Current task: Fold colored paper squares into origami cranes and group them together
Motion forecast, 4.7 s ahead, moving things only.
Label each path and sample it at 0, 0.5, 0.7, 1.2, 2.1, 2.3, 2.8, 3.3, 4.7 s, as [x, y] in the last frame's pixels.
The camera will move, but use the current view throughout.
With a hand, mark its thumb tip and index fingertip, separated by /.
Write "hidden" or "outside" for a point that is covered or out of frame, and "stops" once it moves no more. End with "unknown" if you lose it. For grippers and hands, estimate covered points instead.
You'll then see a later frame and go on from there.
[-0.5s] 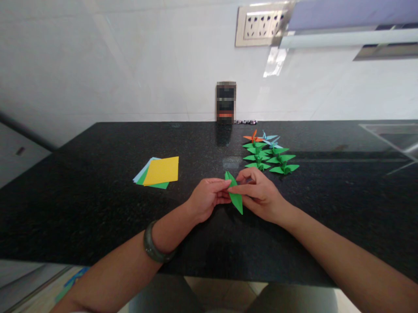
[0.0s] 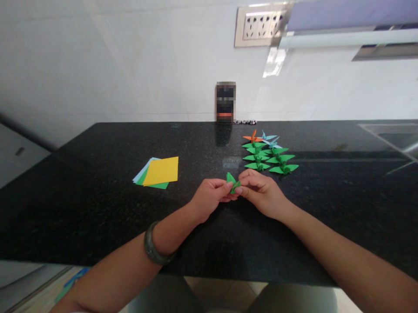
left hand: [237, 184]/[238, 191] [238, 188]/[238, 199] [233, 184]/[235, 195] [234, 184]/[234, 196] [241, 190]/[237, 196] [236, 185]/[234, 193] [236, 188]/[234, 199] [234, 182]/[234, 194] [233, 178]/[231, 187]
right hand: [236, 188]/[237, 195] [235, 193]/[239, 200] [235, 199]/[235, 195] [234, 191]/[238, 197] [235, 185]/[241, 190] [234, 183]/[237, 183] [233, 187]/[241, 191] [234, 190]/[238, 191] [236, 186]/[236, 195]

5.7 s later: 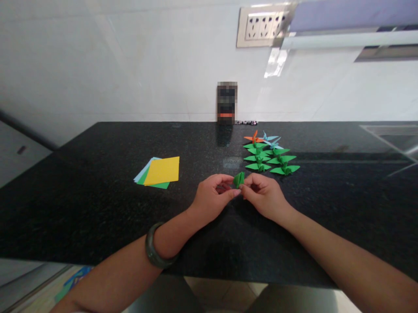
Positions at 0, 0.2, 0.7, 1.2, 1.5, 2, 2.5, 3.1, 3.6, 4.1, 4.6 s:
partly folded green paper crane: [239, 180] [239, 181] [238, 186] [239, 186] [239, 186] [238, 182] [238, 181] [232, 187] [231, 195] [235, 180] [236, 182]
left hand: [239, 192]/[235, 181] [235, 190]/[234, 182] [230, 189]/[237, 181] [231, 188]/[237, 181] [231, 188]/[234, 187] [234, 188]/[237, 189] [236, 188]/[233, 190] [236, 187]/[230, 189] [235, 182]/[229, 192] [240, 188]/[234, 193] [234, 190]/[231, 196]
right hand: [241, 187]/[246, 194] [242, 187]/[246, 195] [244, 191]/[241, 196] [245, 190]/[241, 194] [244, 190]/[241, 194] [241, 191]/[239, 187] [238, 187]/[239, 191] [233, 193]/[234, 197] [234, 197]/[235, 202] [237, 185]/[239, 190] [240, 183]/[243, 184]

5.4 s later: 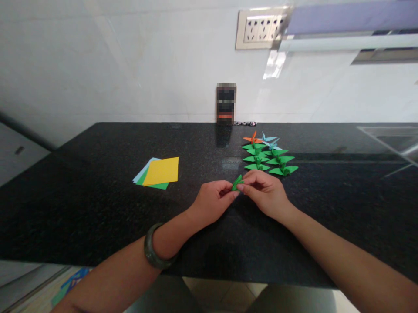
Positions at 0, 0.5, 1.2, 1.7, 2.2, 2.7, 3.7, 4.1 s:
left hand: [237, 193]/[235, 197] [239, 191]/[234, 194] [239, 188]/[240, 191] [237, 185]/[237, 189] [236, 185]/[234, 180] [235, 188]/[232, 196] [237, 188]/[235, 185] [234, 191]/[235, 191]
right hand: [240, 186]/[242, 189] [242, 197]/[234, 200] [238, 198]/[233, 202] [235, 188]/[237, 187] [234, 192]/[237, 192] [235, 189]/[236, 194] [237, 188]/[233, 188] [236, 186]/[239, 184]

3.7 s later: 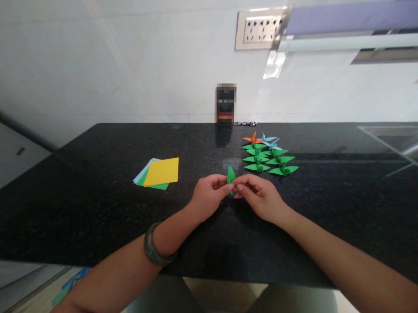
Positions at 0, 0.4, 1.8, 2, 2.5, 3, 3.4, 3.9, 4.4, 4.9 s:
left hand: [237, 187]/[235, 184] [234, 190]/[235, 190] [237, 192]/[236, 197] [239, 190]/[237, 193] [234, 184]/[235, 190] [238, 185]/[237, 190] [232, 185]/[233, 192] [233, 182]/[234, 187] [235, 182]/[233, 187] [237, 185]/[237, 185]
right hand: [237, 187]/[233, 187] [236, 185]/[239, 184] [240, 184]/[239, 187] [241, 188]/[236, 192] [240, 194]/[232, 197] [237, 186]/[239, 187] [235, 189]/[243, 196] [237, 186]/[245, 191] [239, 185]/[239, 189] [237, 187]/[237, 189]

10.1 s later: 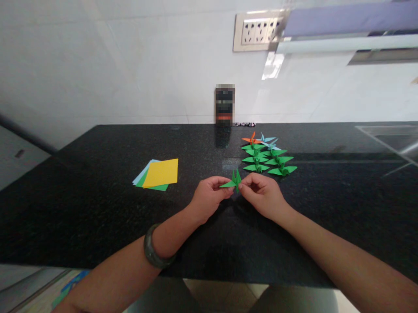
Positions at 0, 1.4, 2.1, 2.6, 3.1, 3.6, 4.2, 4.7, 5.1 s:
left hand: [239, 190]/[234, 185] [229, 179]/[226, 185] [233, 185]/[229, 185] [237, 194]/[234, 182] [232, 191]/[236, 184] [231, 190]/[233, 190] [237, 189]/[230, 180] [237, 189]/[233, 188] [234, 185]/[235, 185]
right hand: [240, 186]/[243, 192] [235, 192]/[227, 190] [234, 190]/[234, 192] [240, 188]/[245, 194] [243, 191]/[241, 196] [236, 192]/[232, 186] [234, 190]/[236, 189] [237, 187]/[239, 179] [237, 186]/[240, 181]

